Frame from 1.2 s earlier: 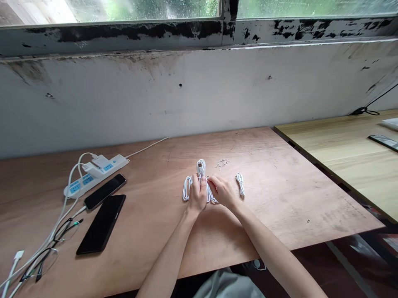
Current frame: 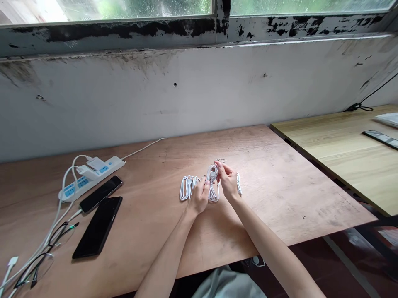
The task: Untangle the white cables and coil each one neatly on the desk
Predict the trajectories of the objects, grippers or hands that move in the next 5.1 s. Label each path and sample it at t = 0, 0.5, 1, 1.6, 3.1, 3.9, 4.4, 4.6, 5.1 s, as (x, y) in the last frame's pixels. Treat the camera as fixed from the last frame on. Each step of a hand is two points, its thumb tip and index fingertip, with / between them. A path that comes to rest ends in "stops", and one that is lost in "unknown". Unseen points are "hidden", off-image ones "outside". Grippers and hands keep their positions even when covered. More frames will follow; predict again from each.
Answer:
white USB cable: (211, 177) (209, 178) (211, 178) (210, 179) (205, 178) (204, 176) stops
left hand: (209, 181)/(214, 185) (210, 180)/(214, 181) (214, 182)/(209, 181) (213, 181)/(215, 180) (208, 179)/(207, 178) (207, 178)/(208, 178) (204, 183)/(207, 182) stops
right hand: (218, 165)/(213, 163) (214, 169)/(210, 168) (216, 168)/(211, 167) (213, 169)/(210, 168) (225, 198)/(223, 199) (209, 180)/(208, 184) stops

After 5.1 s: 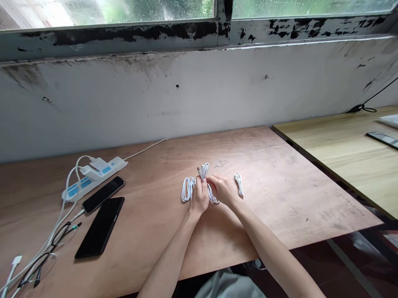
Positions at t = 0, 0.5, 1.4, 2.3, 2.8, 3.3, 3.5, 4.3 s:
white USB cable: (203, 175) (205, 175) (208, 178) (205, 179) (208, 184) (203, 179) stops
right hand: (209, 182)/(207, 186) (206, 180)/(205, 184) (215, 182)/(209, 183) (211, 184)/(210, 187) (210, 181)/(217, 186) (210, 182)/(209, 184) (211, 181)/(210, 186) (209, 182)/(206, 181)

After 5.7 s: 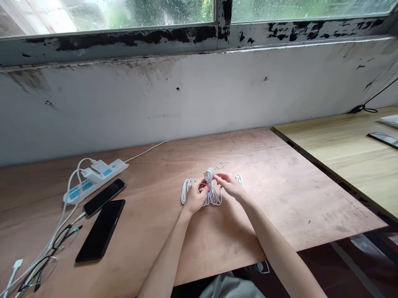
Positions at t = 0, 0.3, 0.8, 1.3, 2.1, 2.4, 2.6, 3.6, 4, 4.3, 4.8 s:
white USB cable: (209, 181) (211, 183) (223, 185) (230, 190) (230, 196) stops
white USB cable: (215, 196) (215, 196) (215, 196) (215, 196) (211, 189) (212, 187) (213, 184) (205, 184) (204, 184) (207, 185) (210, 185)
left hand: (211, 183)/(213, 180) (215, 187)/(218, 184) (209, 184)/(209, 181) (200, 185)/(203, 183) (199, 190)/(202, 186) (200, 189)/(202, 187) (199, 187)/(201, 184) (207, 183)/(205, 180) (204, 183)/(204, 180) (203, 182)/(203, 181) (201, 185)/(201, 182)
right hand: (213, 177)/(211, 181) (209, 181)/(211, 173) (223, 181)/(222, 175) (230, 184)/(224, 181) (216, 193)/(212, 187) (220, 192)/(214, 186) (218, 188)/(214, 183) (210, 180)/(207, 171) (212, 178)/(209, 173) (214, 176)/(209, 173) (225, 168)/(223, 162)

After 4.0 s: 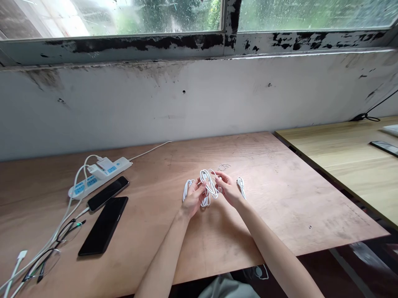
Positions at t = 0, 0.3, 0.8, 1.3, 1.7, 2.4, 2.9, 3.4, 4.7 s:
white USB cable: (209, 183) (211, 184) (214, 184) (219, 182) (217, 179) (217, 188) (212, 183) (206, 171) (211, 190)
left hand: (207, 183)/(207, 180) (207, 182)/(206, 181) (203, 185)/(204, 182) (194, 180)/(192, 186) (203, 182)/(201, 183) (219, 194)/(216, 195) (184, 173)/(184, 179) (146, 174)/(149, 174) unknown
right hand: (215, 178)/(212, 173) (217, 176)/(212, 173) (228, 169)/(226, 164) (255, 161)/(248, 166) (236, 165)/(236, 163) (228, 176)/(218, 172) (244, 166)/(237, 159) (288, 159)/(284, 158) (305, 157)/(299, 158)

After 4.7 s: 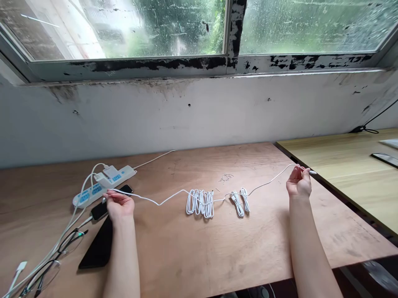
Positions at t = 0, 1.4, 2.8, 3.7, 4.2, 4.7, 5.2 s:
white USB cable: (215, 200) (221, 198) (224, 191) (228, 176) (209, 177) (204, 180) (217, 200)
right hand: (309, 169)/(303, 169) (224, 190)/(221, 191) (276, 175)/(277, 171) (279, 174)/(276, 165) (237, 199)/(233, 185) (240, 191)/(240, 194) (240, 178)/(237, 178)

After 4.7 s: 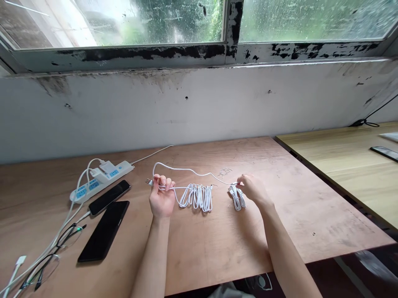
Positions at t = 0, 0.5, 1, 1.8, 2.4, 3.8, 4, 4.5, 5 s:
white USB cable: (202, 175) (215, 195) (225, 188) (215, 187) (235, 182) (226, 187) (228, 187) (226, 187) (217, 192)
left hand: (157, 177)/(159, 178) (184, 182)/(186, 191) (184, 183)/(186, 190) (188, 179)/(192, 186) (210, 195)/(209, 204) (206, 189)/(206, 183) (208, 190)/(210, 189) (197, 183)/(204, 185) (173, 177)/(180, 182)
right hand: (238, 186)/(239, 189) (238, 172)/(235, 173) (249, 165)/(247, 180) (220, 192)/(223, 194) (237, 171)/(237, 179) (218, 186)/(218, 185) (219, 185)/(217, 183) (225, 177)/(225, 183) (211, 198)/(211, 193)

